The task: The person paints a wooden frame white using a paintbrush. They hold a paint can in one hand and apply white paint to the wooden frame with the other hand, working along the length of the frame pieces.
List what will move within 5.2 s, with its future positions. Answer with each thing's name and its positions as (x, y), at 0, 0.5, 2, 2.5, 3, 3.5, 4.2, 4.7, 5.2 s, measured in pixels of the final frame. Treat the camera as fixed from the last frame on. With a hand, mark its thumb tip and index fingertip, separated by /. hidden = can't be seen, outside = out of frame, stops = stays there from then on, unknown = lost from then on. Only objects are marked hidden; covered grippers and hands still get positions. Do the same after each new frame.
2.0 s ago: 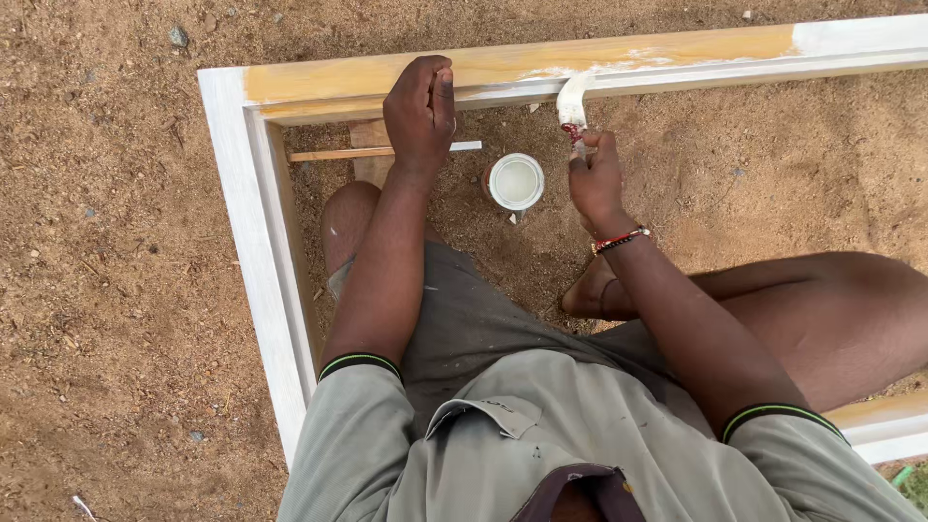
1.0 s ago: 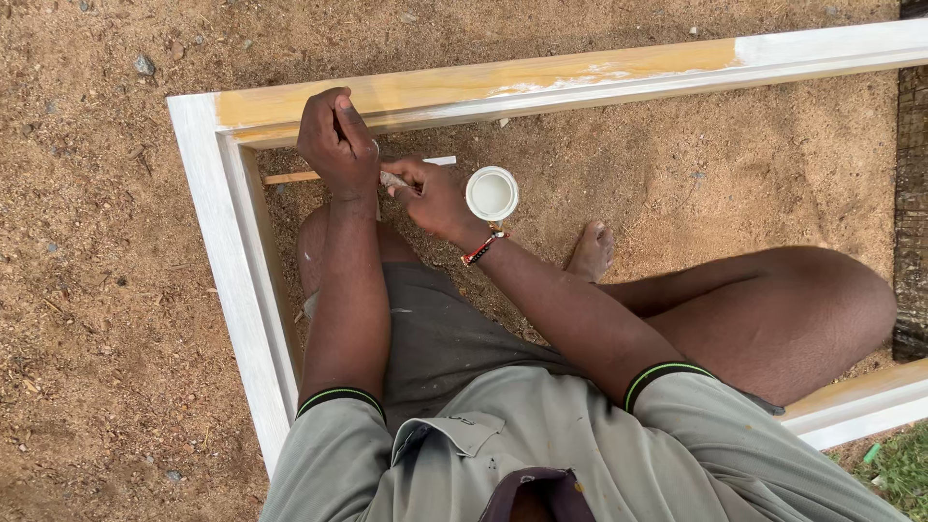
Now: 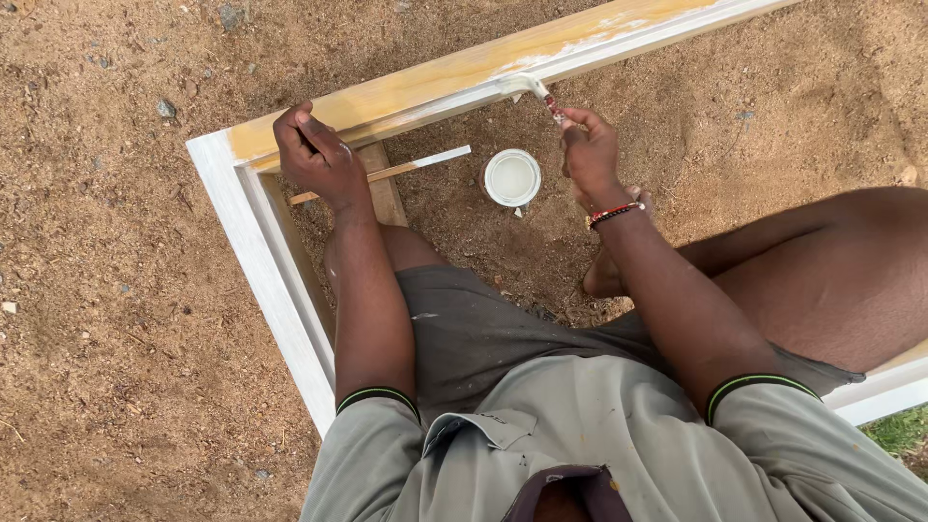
red-handled paintbrush: (550, 103) (449, 156) (621, 72) (742, 2) (479, 140) (545, 167) (532, 160) (564, 152) (570, 138)
left hand: (297, 112)/(310, 105) (308, 106)/(320, 103) (342, 111)/(348, 109) (346, 100)/(353, 100) (314, 106)/(325, 96) (325, 96)/(337, 88) (327, 94)/(340, 87) (328, 93)/(341, 84) (300, 195)/(307, 183)
right hand: (562, 124)/(557, 115) (480, 162)/(470, 153) (641, 86)/(633, 78) (745, 24)/(752, 20) (500, 159)/(487, 144) (558, 164)/(558, 157) (530, 166)/(531, 156) (574, 140)/(571, 140) (576, 131)/(568, 128)

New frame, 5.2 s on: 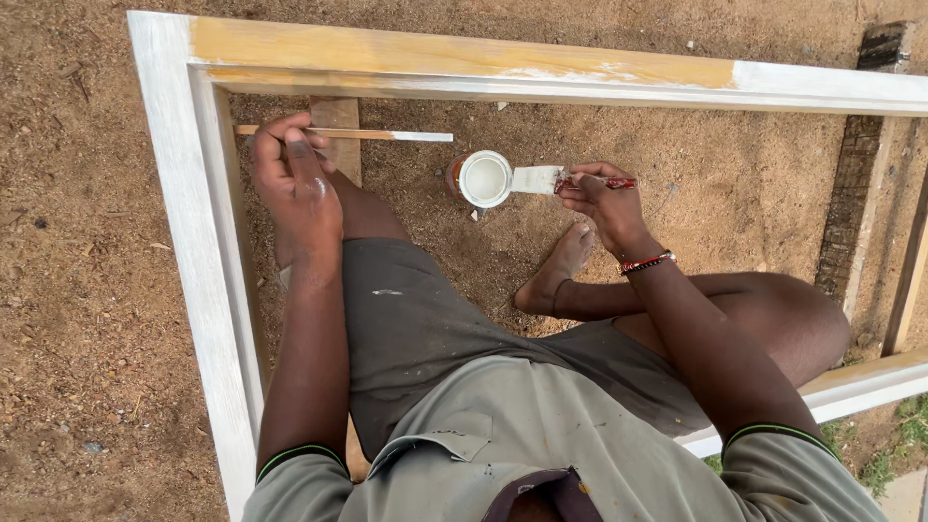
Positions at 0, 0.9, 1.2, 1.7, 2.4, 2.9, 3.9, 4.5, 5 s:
red-handled paintbrush: (568, 181) (300, 133) (285, 114) (264, 130) (281, 109) (326, 110) (384, 109) (345, 118) (526, 112)
left hand: (297, 130)/(309, 120) (226, 195)/(245, 168) (224, 196)/(244, 167) (209, 201)/(227, 173) (205, 205)/(232, 180) (200, 209)/(221, 183) (202, 220)/(233, 188) (201, 217)/(237, 190) (206, 220)/(243, 192)
right hand: (577, 177)/(570, 172) (323, 185)/(313, 170) (318, 179)/(311, 163) (293, 186)/(291, 172) (312, 166)/(316, 154) (350, 175)/(342, 160) (410, 172)/(402, 150) (385, 174)/(385, 163) (505, 176)/(513, 167)

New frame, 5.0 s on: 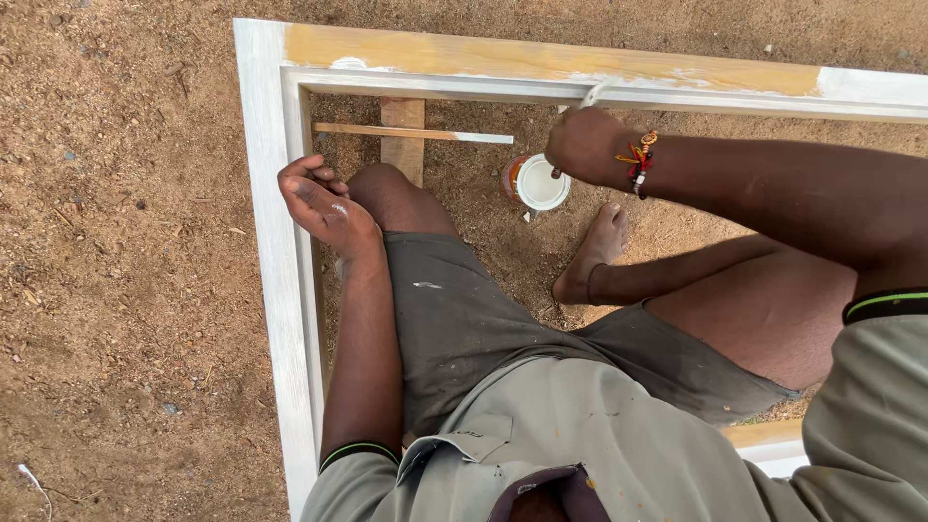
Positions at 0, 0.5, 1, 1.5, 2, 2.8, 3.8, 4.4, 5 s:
red-handled paintbrush: (589, 101) (340, 124) (363, 110) (373, 112) (360, 101) (506, 110) (817, 115) (629, 147) (606, 176)
left hand: (289, 188)/(320, 166) (274, 202)/(311, 175) (282, 198)/(321, 175) (281, 198)/(319, 173) (283, 201)/(320, 174) (293, 191)/(328, 171) (292, 181)/(301, 167) (421, 122)/(437, 119) (517, 154)/(507, 154)
right hand: (562, 165)/(571, 156) (370, 185)/(365, 170) (380, 175)/(378, 156) (393, 174)/(395, 161) (387, 161)/(384, 148) (511, 169)/(509, 148) (788, 173)/(795, 157) (640, 154)/(629, 146) (604, 178)/(602, 170)

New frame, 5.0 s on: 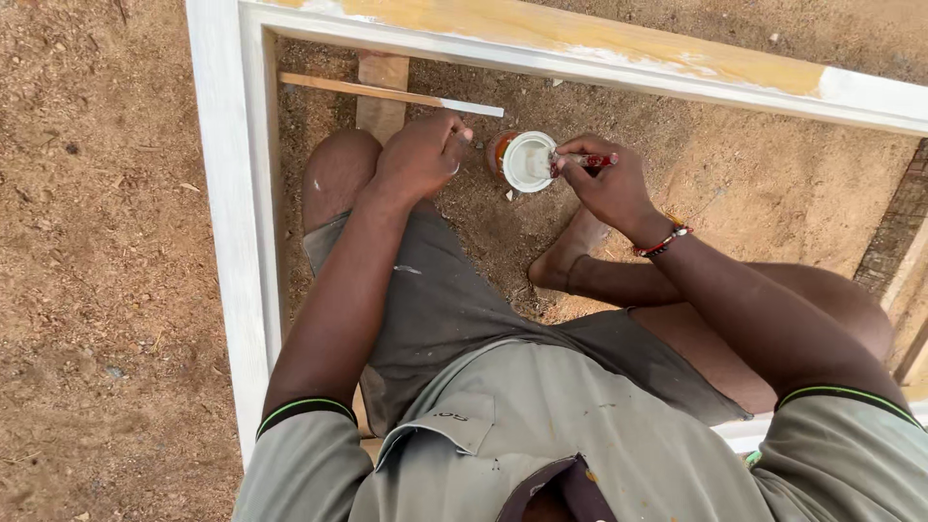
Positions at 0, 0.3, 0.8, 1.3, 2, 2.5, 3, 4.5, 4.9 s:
red-handled paintbrush: (563, 161) (551, 165) (587, 158) (620, 155) outside outside (655, 5) outside outside
left hand: (468, 131)/(459, 130) (469, 125)/(458, 127) (465, 129)/(461, 125) (457, 137)/(455, 134) (539, 153)/(549, 150) (522, 165)/(529, 162) (516, 158)/(526, 152) (509, 143)/(511, 143) (522, 129)/(521, 133)
right hand: (561, 164)/(559, 154) (536, 164)/(538, 150) (600, 154)/(593, 148) (637, 145)/(627, 139) (615, 14)/outside outside (634, 2)/outside outside outside

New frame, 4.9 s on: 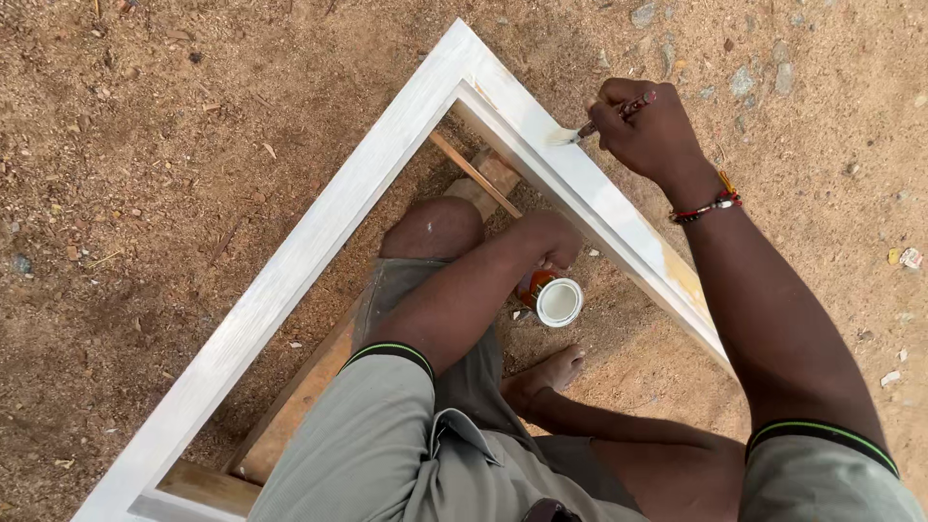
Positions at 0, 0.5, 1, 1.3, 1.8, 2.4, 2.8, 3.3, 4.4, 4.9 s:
red-handled paintbrush: (592, 128) (564, 93) (551, 96) (536, 92) (555, 88) (610, 156) (538, 112) (703, 255) (707, 260) (585, 137)
left hand: (556, 262)/(551, 264) (566, 258)/(559, 260) (566, 257)/(559, 259) (566, 258)/(559, 259) (563, 265)/(554, 264) (574, 263)/(550, 263) (568, 274)/(536, 268) (562, 280)/(528, 278) stops
right hand: (581, 103)/(600, 130) (551, 51)/(579, 77) (543, 70)/(564, 94) (531, 78)/(541, 97) (556, 63)/(549, 80) (619, 150)/(608, 159) (568, 104)/(535, 120) (704, 239)/(695, 248) (722, 249)/(701, 257) (625, 138)/(598, 148)

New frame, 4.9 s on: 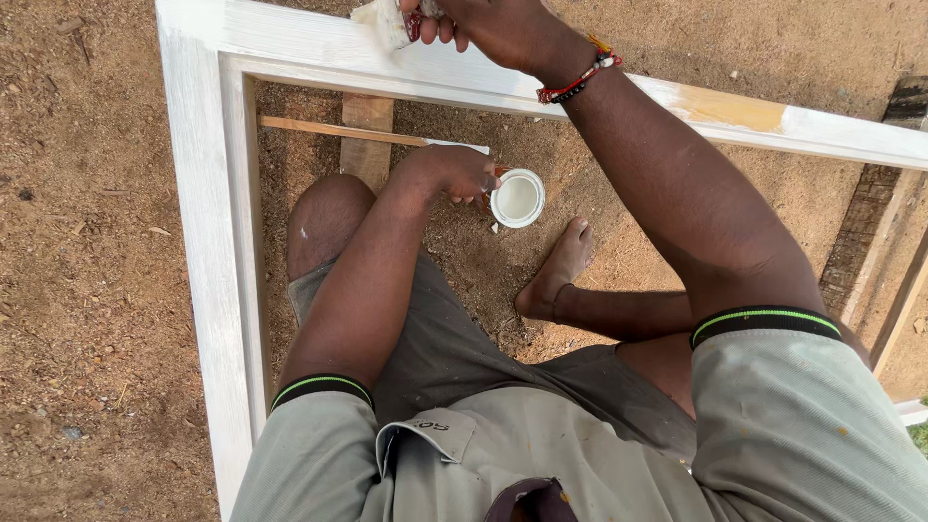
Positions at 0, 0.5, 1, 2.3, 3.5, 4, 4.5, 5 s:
red-handled paintbrush: (413, 17) (596, 48) hidden (610, 102) (540, 182) (558, 184) (596, 188) (767, 125)
left hand: (494, 179)/(481, 192) (504, 181)/(486, 195) (492, 182)/(471, 194) (472, 187)/(463, 188) (481, 171)/(472, 173) (482, 170)/(472, 174) (482, 176)/(466, 173) (443, 202)/(430, 198)
right hand: outside/(440, 19) (590, 18)/(597, 48) unknown

